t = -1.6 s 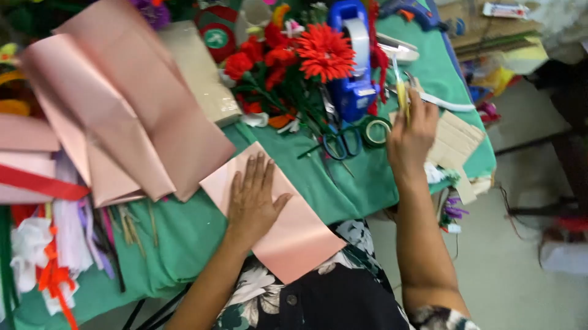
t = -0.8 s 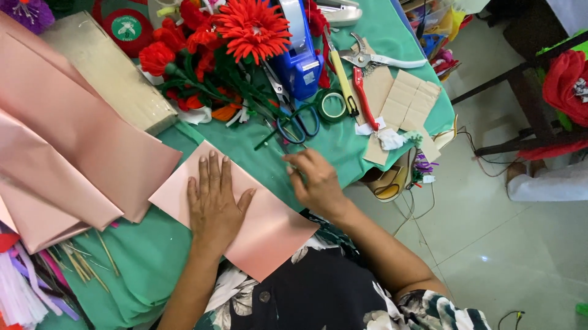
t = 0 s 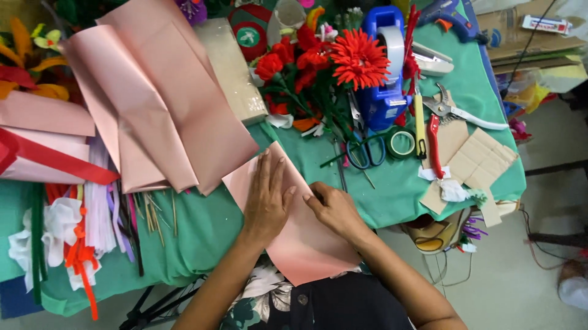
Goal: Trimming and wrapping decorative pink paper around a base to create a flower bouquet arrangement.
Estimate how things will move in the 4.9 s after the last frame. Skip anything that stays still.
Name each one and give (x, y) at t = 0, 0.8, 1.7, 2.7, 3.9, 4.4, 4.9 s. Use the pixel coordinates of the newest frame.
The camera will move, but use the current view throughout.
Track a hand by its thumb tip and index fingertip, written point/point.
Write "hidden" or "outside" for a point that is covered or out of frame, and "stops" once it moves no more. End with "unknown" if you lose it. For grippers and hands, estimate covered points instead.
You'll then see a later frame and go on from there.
flat pink paper sheet: (289, 215) (309, 177) (218, 87) (200, 94) (179, 99) hidden hidden
stack of pink paper sheets: (188, 92) (188, 92) (188, 92) (187, 114) (169, 109) stops
folded pink paper piece: (129, 110) (129, 110) (129, 110) (96, 99) (268, 130) (257, 130) (245, 119)
folded pink paper piece: hidden hidden hidden hidden hidden (156, 107) (273, 124)
left hand: (294, 186)/(283, 159) (287, 185)/(291, 189) (185, 107)/(194, 103) (158, 143)/(78, 113) (111, 111)/(98, 108) (163, 164)/(146, 148) (246, 167)/(229, 151)
right hand: (307, 199)/(306, 196) (348, 187)/(347, 191) (334, 102)/(327, 109) (230, 96)/(234, 85) (266, 133)/(269, 139) (262, 135)/(263, 135) (263, 160)/(264, 147)

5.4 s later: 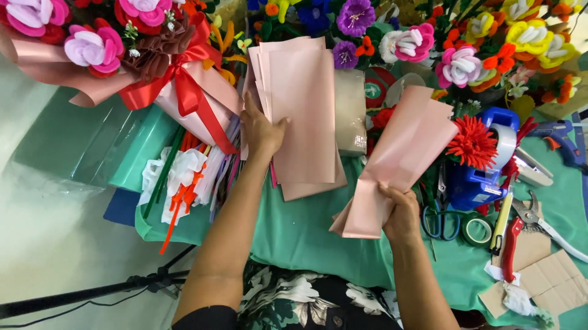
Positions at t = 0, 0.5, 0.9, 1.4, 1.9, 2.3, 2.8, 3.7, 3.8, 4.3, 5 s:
stack of pink paper sheets: (299, 117) (322, 132) (310, 128) (320, 133) (282, 95) (265, 128) (301, 122) (271, 82) (279, 92) (289, 97) (283, 94)
folded pink paper piece: (386, 151) (375, 148) (371, 152) (375, 152) (391, 160) (412, 151) (351, 129) (501, 195) (504, 203) (493, 202) (476, 204)
folded pink paper piece: (404, 165) (392, 160) (388, 163) (390, 163) (408, 153) (454, 193) (365, 142) (530, 212) (535, 217) (532, 214) (520, 211)
folded pink paper piece: hidden hidden hidden hidden hidden hidden hidden (468, 194) (470, 201) (456, 199) (440, 204)
left hand: (288, 124)/(246, 96) (313, 126)/(310, 116) (289, 117)/(283, 118) (304, 126)/(296, 119) (258, 101)/(262, 97) (265, 95)/(270, 93) (296, 122)/(299, 126) (243, 67)/(239, 69) (253, 84)/(243, 78) (283, 106)/(279, 72) (313, 117)/(305, 93)
right hand: (378, 184)/(382, 180) (364, 181)/(366, 182) (362, 178)/(368, 184) (363, 181)/(366, 180) (387, 184)/(388, 176) (371, 178)/(356, 159) (345, 171)/(344, 178) (512, 227)/(524, 204) (510, 236)/(524, 214) (490, 232)/(488, 221) (475, 234)/(472, 225)

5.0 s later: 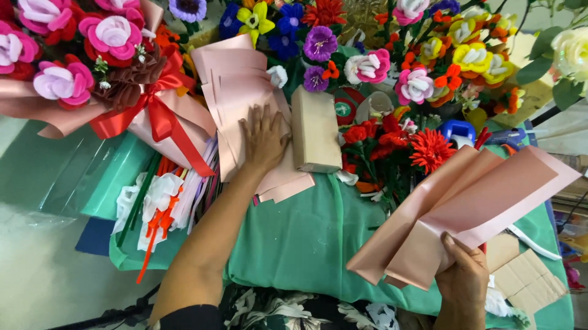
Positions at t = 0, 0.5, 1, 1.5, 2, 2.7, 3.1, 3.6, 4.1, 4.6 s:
stack of pink paper sheets: (250, 115) (234, 108) stops
folded pink paper piece: (441, 209) (379, 173) (268, 111) (272, 101) (259, 132) (245, 142) stops
folded pink paper piece: (478, 213) (405, 167) (278, 104) (279, 92) (269, 120) (276, 133) stops
folded pink paper piece: (413, 211) (348, 182) (252, 129) (233, 134) (235, 151) (293, 188) (301, 197) (298, 212) (273, 213) (229, 202)
left hand: (289, 135)/(280, 112) (284, 189)/(287, 164) (255, 150)/(255, 162) (233, 159)/(227, 150) (232, 178)/(231, 163) (295, 207)/(300, 222) (254, 180)/(299, 187) (298, 182)/(288, 173) (246, 181)/(241, 166) (259, 225)/(259, 210)
right hand: (447, 238)/(444, 229) (383, 201)/(383, 194) (275, 136)/(273, 126) (275, 119)/(284, 101) (265, 127)/(286, 91) (298, 196)/(289, 188) (315, 203)/(312, 203) (311, 222)/(315, 224) (317, 252)/(316, 257) (281, 263)/(277, 227)

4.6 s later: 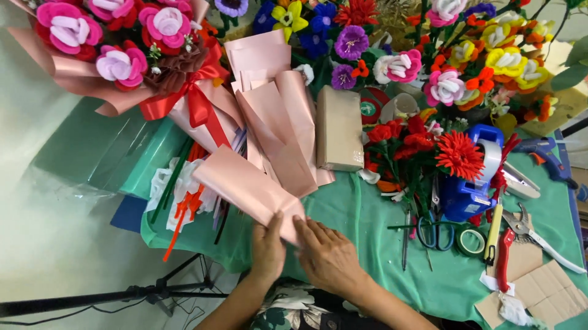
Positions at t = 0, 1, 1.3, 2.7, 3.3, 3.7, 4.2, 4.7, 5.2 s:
folded pink paper piece: (277, 139) (262, 137) (254, 160) (385, 179) (383, 181) (385, 181) (382, 182) (379, 179) (383, 183)
folded pink paper piece: (253, 191) (241, 180) (229, 176) (349, 182) (344, 180) stops
left hand: (280, 214)/(279, 201) (252, 189)/(255, 176) (270, 185)/(269, 181) unknown
right hand: (299, 253)/(297, 218) (289, 178)/(283, 161) (274, 215)/(274, 204) (371, 211)/(370, 212) (369, 210)/(369, 212) (369, 209)/(368, 209) (367, 209)/(368, 216) (367, 211)/(365, 210) (368, 210)/(369, 217)

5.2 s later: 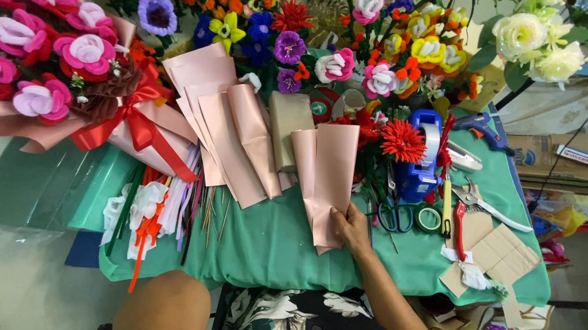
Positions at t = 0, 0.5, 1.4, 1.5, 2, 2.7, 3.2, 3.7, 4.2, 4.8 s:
stack of pink paper sheets: (214, 124) (214, 124) (214, 124) (214, 124) (214, 124) (214, 124) (214, 124) (229, 133) (237, 132) (182, 83)
folded pink paper piece: (334, 182) (334, 183) (339, 181) (340, 179) (349, 160) (238, 171) (267, 178) (336, 172) (333, 182) (334, 181)
folded pink paper piece: (254, 141) (254, 141) (219, 157) (246, 171) (240, 188) (199, 180) (262, 183) (331, 175) (329, 184) (330, 183)
folded pink paper piece: (308, 183) (308, 184) (313, 184) (314, 183) (315, 163) (216, 176) (265, 180) (325, 174) (322, 184) (322, 182)
left hand: (145, 297)/(154, 274) (222, 159)/(206, 138) (239, 184)/(216, 166) (258, 203)/(236, 179) (256, 212)/(230, 189) (254, 204)/(235, 193) (266, 199)/(252, 182) (243, 152)/(208, 130) (230, 135)/(198, 126) (162, 100)/(160, 105)
right hand: (334, 207)/(336, 214) (335, 209)/(335, 208) (338, 210)/(337, 211) (341, 208)/(340, 208) (343, 195)/(344, 191) (269, 215)/(270, 198) (277, 200)/(272, 191) (337, 191)/(337, 183) (333, 198)/(335, 195) (333, 197)/(336, 194)

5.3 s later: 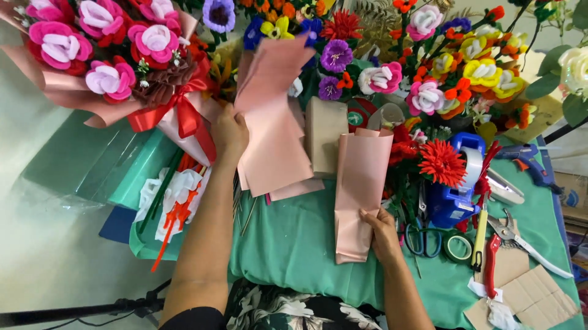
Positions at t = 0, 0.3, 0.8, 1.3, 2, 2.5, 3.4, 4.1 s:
tan tape-wrapped block: (325, 138) (325, 138) (325, 138) (325, 138) (325, 138) (325, 138) (332, 141) (293, 158)
stack of pink paper sheets: (271, 119) (268, 125) (276, 131) (282, 132) (253, 107) (263, 116) (250, 111) (250, 111)
folded pink paper piece: (360, 195) (359, 196) (361, 196) (363, 194) (360, 196) (361, 195) (390, 203) (395, 201)
folded pink paper piece: (356, 196) (355, 197) (357, 197) (358, 195) (355, 197) (356, 197) (373, 201) (378, 200)
folded pink paper piece: (348, 195) (348, 196) (348, 196) (350, 195) (348, 196) (349, 194) (368, 195) (371, 196)
left hand: (239, 115)/(237, 115) (244, 126)/(238, 125) (268, 135)/(255, 129) (270, 146)/(265, 142) (234, 121)/(224, 102) (254, 126)/(228, 95) (328, 159)/(304, 137) (291, 186)/(266, 166)
right hand: (360, 211)/(362, 208) (359, 211)/(362, 209) (360, 211)/(362, 209) (360, 211)/(363, 208) (360, 211)/(362, 208) (360, 210)/(363, 208) (387, 225)/(386, 215) (392, 225)/(390, 212)

